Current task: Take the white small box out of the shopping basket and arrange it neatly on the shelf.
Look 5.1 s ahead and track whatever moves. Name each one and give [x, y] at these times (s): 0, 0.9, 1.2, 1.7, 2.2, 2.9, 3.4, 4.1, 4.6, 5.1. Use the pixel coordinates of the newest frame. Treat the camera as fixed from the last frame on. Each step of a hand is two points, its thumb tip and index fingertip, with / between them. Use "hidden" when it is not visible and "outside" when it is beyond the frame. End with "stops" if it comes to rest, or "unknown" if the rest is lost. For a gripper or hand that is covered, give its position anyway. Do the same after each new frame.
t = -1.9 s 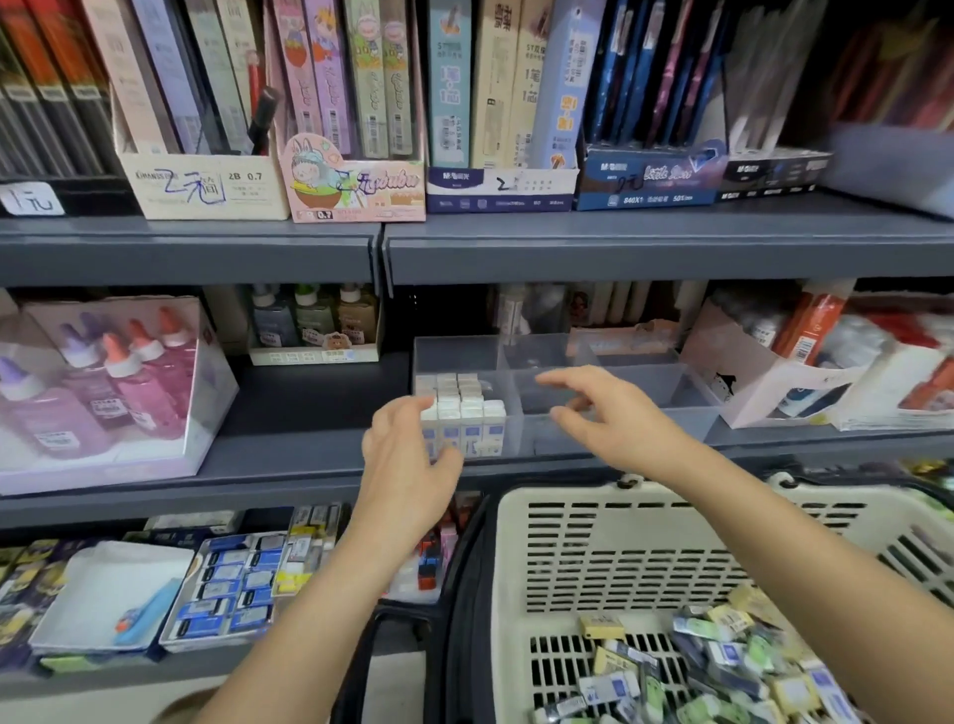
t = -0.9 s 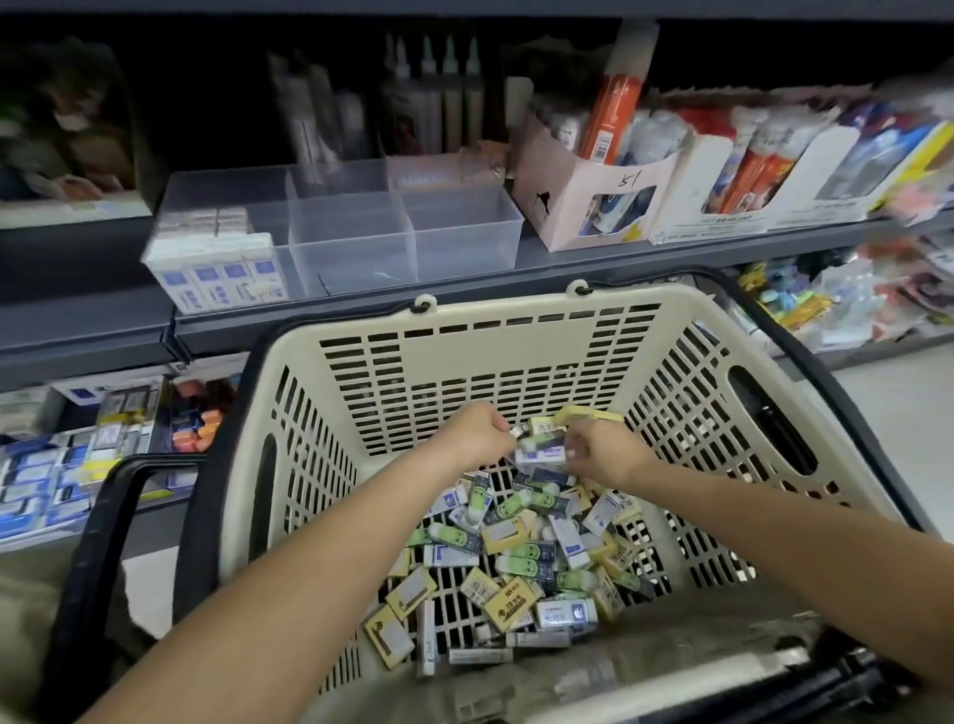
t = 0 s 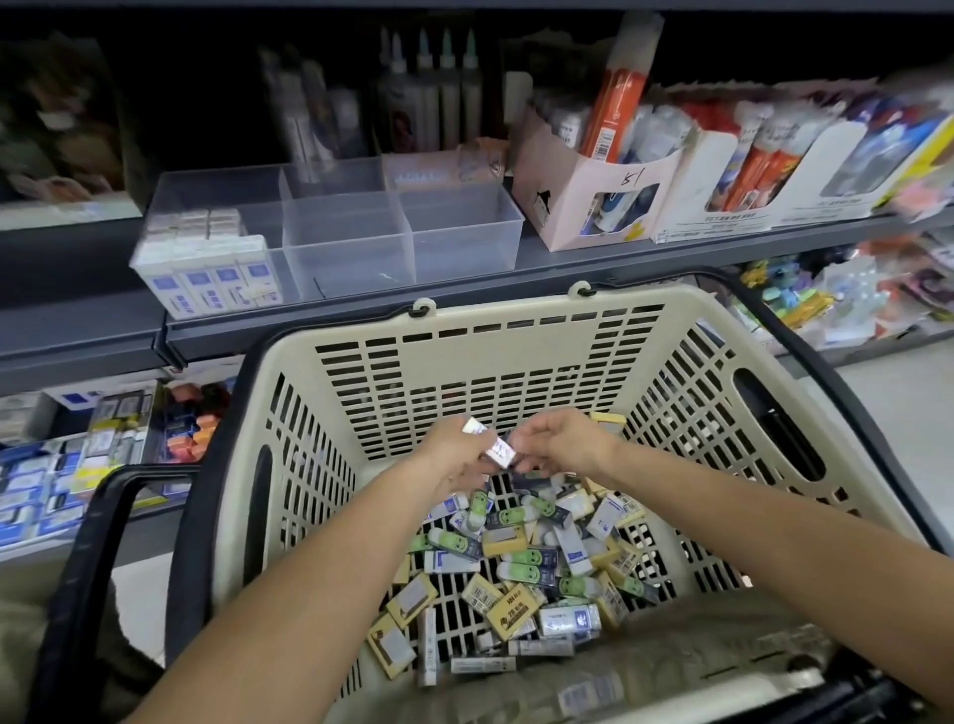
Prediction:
small white and blue box: [490, 443] [476, 438] [477, 434] [461, 430] [476, 409] [479, 423] [467, 424] [484, 420] [480, 420] [480, 427]
small white and blue box: hidden hidden hidden [533, 452] [539, 442] [495, 428] [486, 427] [498, 424] [491, 428] [492, 433]
small white and blue box: hidden hidden hidden hidden hidden [545, 456] [524, 428] [513, 412] [506, 420] [505, 426]
left hand: [494, 434]/[490, 437] [485, 425]/[477, 424] [487, 423]/[479, 423] [470, 414]/[469, 411] [490, 418]/[487, 421] [504, 420]/[499, 415] [500, 422]/[495, 413] [527, 425]/[514, 411] [521, 429]/[512, 410] [522, 438]/[511, 420]
right hand: [513, 442]/[508, 446] [537, 463]/[541, 439] [568, 438]/[575, 434] [548, 456]/[551, 437] [536, 435]/[534, 437] [543, 452]/[555, 448] [525, 421]/[522, 422] [632, 468]/[607, 457] [647, 502]/[622, 454] [644, 490]/[632, 476]

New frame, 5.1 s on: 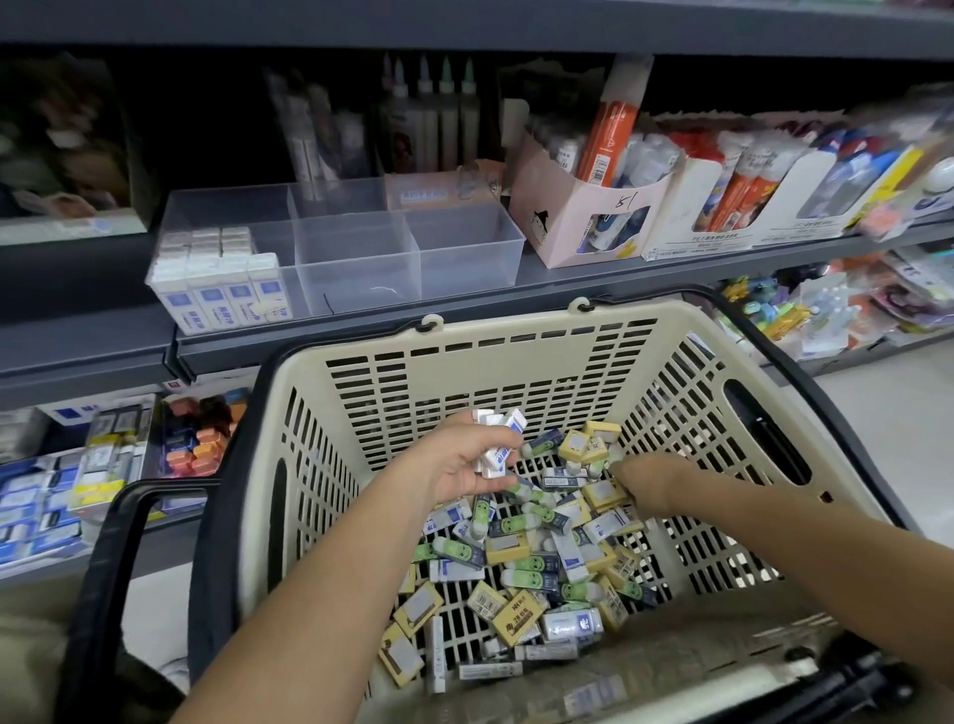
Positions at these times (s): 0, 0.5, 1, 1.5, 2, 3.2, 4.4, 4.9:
small white and blue box: [484, 437] [497, 440] [615, 437] [695, 394] [684, 396] [312, 302] [122, 229] [139, 225]
small white and blue box: [496, 443] [509, 446] [625, 445] [700, 404] [689, 407] [329, 304] [138, 230] [174, 231]
small white and blue box: [508, 436] [520, 440] [635, 463] [703, 418] [695, 425] [344, 304] [166, 230] [232, 203]
small white and blue box: hidden hidden hidden hidden [633, 457] [367, 304] [243, 238] hidden
left hand: [525, 447]/[513, 430] [538, 451]/[529, 433] [654, 486]/[612, 415] [661, 570]/[663, 520] [639, 463]/[638, 454] [341, 284]/[373, 283] [175, 214]/[175, 203] [182, 214]/[192, 215]
right hand: [640, 497]/[627, 484] [622, 520]/[607, 497] [615, 450]/[610, 459] [679, 390]/[691, 411] [671, 395]/[672, 407] [338, 295]/[350, 279] [245, 217]/[251, 229] [233, 167]/[223, 165]

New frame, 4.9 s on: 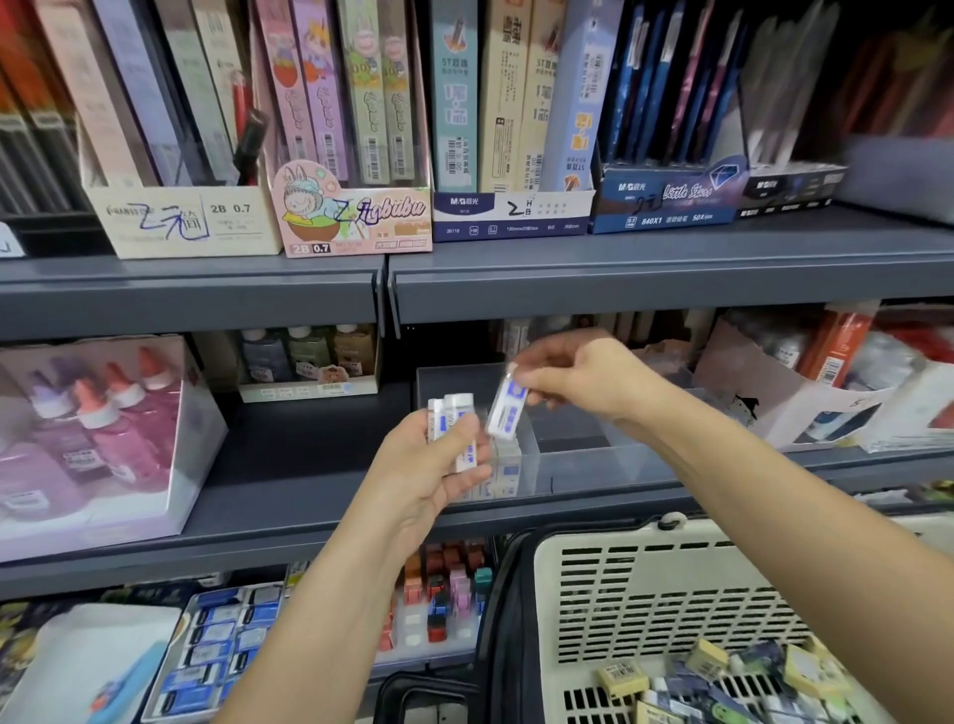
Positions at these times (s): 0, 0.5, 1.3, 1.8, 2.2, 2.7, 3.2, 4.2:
small white and blue box: [437, 422] [418, 416] [440, 424] [435, 423] [442, 421] [470, 417] [499, 388] hidden
small white and blue box: [462, 428] [444, 419] [472, 422] [505, 389] [501, 422] hidden hidden hidden
left hand: [475, 416]/[475, 413] [449, 405]/[445, 405] [469, 429]/[470, 410] [428, 406]/[437, 395] [440, 410]/[442, 393] [458, 418]/[456, 396] [465, 437]/[436, 409] [542, 483]/[535, 449]
right hand: [514, 375]/[506, 374] [512, 400]/[505, 401] [472, 389]/[474, 394] [511, 368]/[507, 370] [510, 407]/[495, 420] [486, 387]/[484, 385] [506, 371]/[504, 370] [646, 509]/[627, 490]

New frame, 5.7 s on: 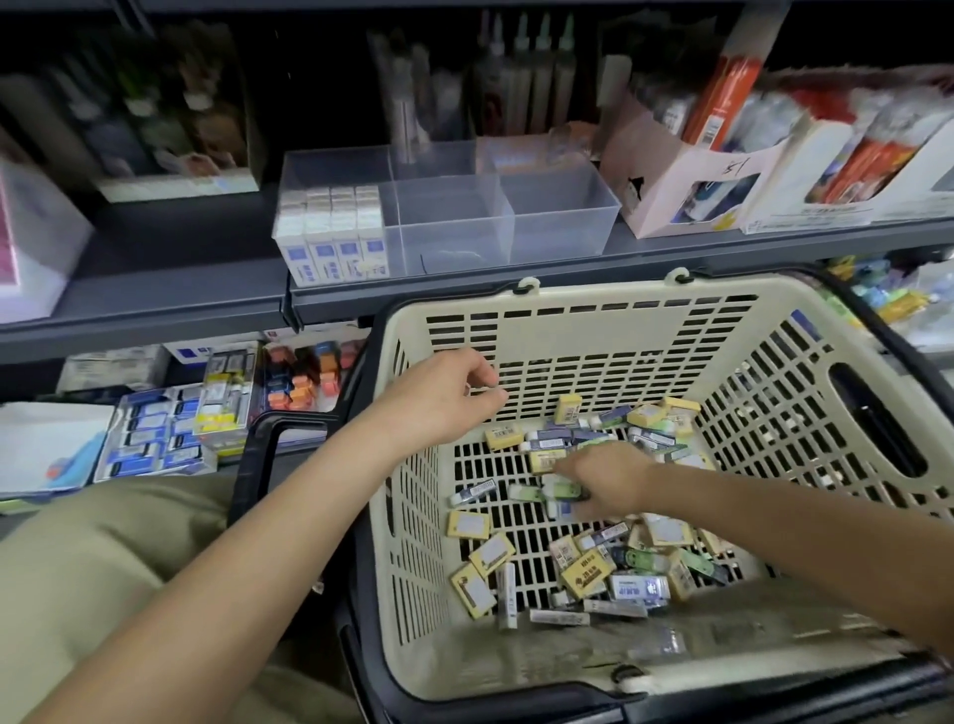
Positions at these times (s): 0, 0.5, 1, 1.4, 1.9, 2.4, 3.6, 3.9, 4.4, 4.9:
small white and blue box: hidden [606, 411] [562, 378] [557, 365] [552, 383] [563, 381] [272, 189] [287, 191] [317, 179] [284, 177]
small white and blue box: hidden hidden [592, 507] [581, 503] [590, 434] [573, 376] [390, 192] [369, 219] hidden hidden
small white and blue box: hidden hidden [569, 510] [572, 510] [594, 444] [581, 384] [277, 171] [292, 179] [329, 191] [390, 186]
small white and blue box: hidden hidden hidden hidden [582, 426] [578, 391] [296, 209] [312, 216] [344, 227] [312, 211]
left hand: [510, 390]/[501, 383] [612, 408]/[601, 413] [555, 388]/[554, 385] [553, 375]/[555, 369] [552, 403]/[557, 395] [581, 332]/[603, 373] [259, 153]/[289, 173] [275, 160]/[306, 177] [306, 162]/[345, 179] [285, 174]/[307, 180]
right hand: [568, 505]/[567, 479] [597, 419]/[582, 403] [604, 502]/[574, 477] [589, 520]/[585, 483] [602, 458]/[574, 412] [583, 371]/[574, 321] [387, 155]/[396, 162] [370, 206]/[393, 210] [341, 151]/[326, 148] [388, 143]/[394, 144]

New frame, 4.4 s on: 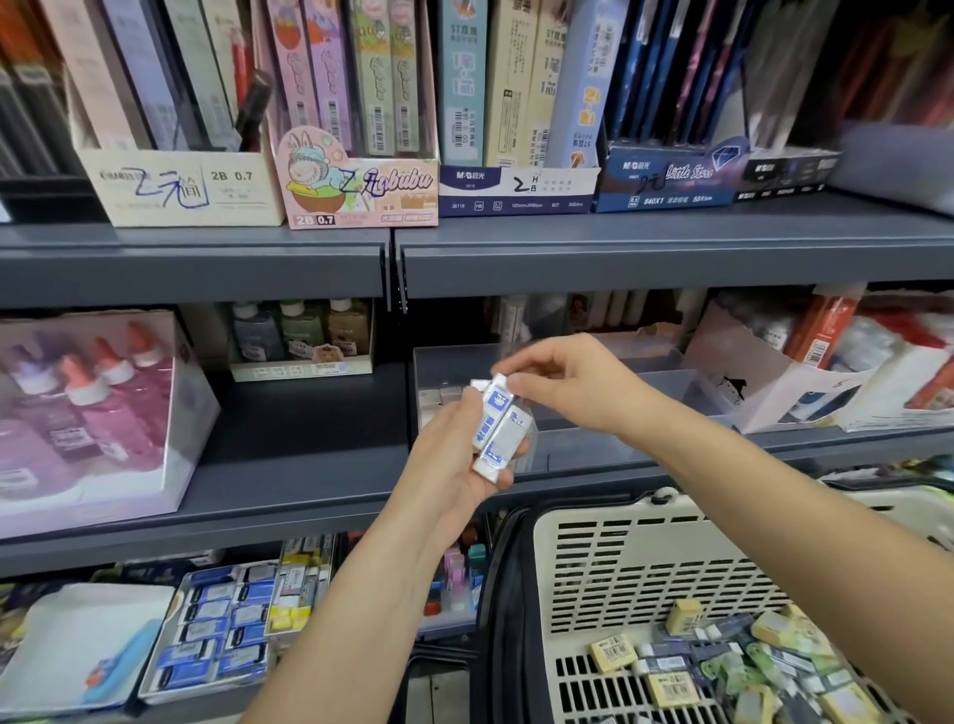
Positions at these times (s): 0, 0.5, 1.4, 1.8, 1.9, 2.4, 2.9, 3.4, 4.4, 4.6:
small white and blue box: [480, 397] [443, 390] [465, 397] [453, 398] [454, 398] [447, 400] [459, 394] [461, 372] [429, 390] [428, 387]
small white and blue box: [493, 411] [531, 394] hidden hidden hidden hidden hidden hidden hidden hidden
small white and blue box: [502, 442] [466, 421] [483, 428] [489, 420] [504, 397] [523, 369] [516, 394] hidden hidden hidden
left hand: [474, 384]/[504, 397] [449, 390]/[461, 392] [476, 410]/[486, 398] [472, 397]/[487, 393] [471, 395]/[484, 388] [458, 393]/[467, 386] [466, 400]/[472, 385] [421, 379]/[431, 371] [468, 428]/[425, 386] [470, 427]/[413, 386]
right hand: [507, 375]/[491, 370] [533, 359]/[530, 355] [488, 397]/[482, 375] [478, 445]/[484, 398] [493, 411]/[491, 389] [531, 355]/[533, 353] [526, 386]/[517, 396] [471, 345]/[462, 342] [440, 371]/[427, 384] [444, 366]/[425, 368]

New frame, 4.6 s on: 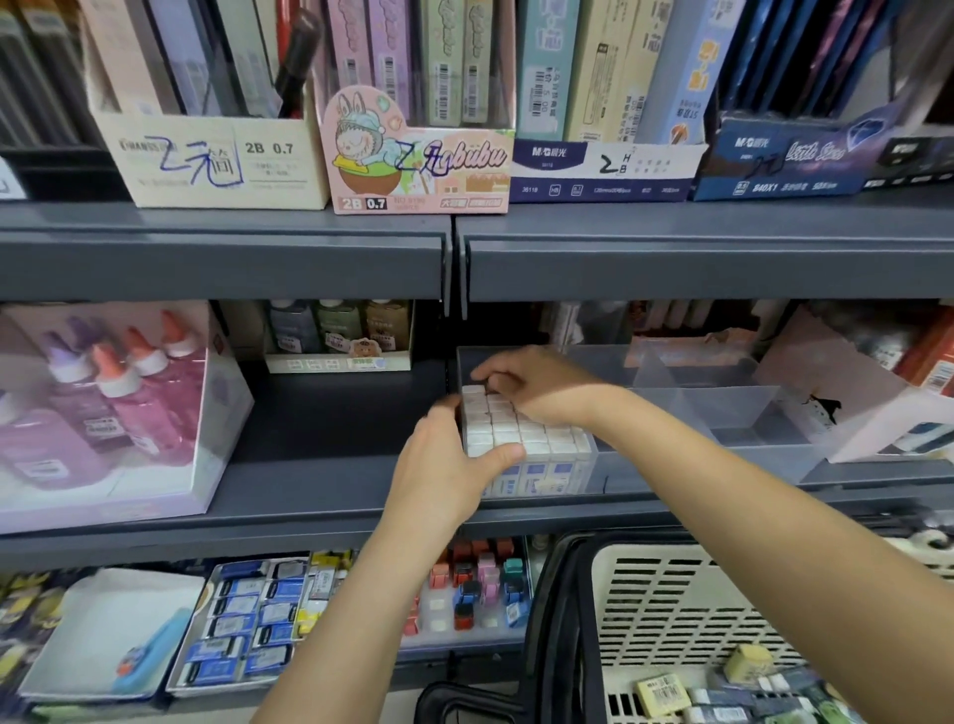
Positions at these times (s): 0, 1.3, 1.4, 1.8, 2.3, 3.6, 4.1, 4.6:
small white and blue box: hidden outside outside outside [839, 720] [787, 631] [706, 665] [705, 659]
small white and blue box: hidden hidden hidden outside outside [856, 661] [773, 710] [765, 708]
left hand: [521, 442]/[456, 390] outside outside outside [858, 709]/[857, 700] [864, 637]/[821, 621] [745, 664]/[750, 654] [741, 651]/[753, 646]
right hand: [492, 370]/[470, 370] outside outside outside outside outside/[878, 705] outside outside

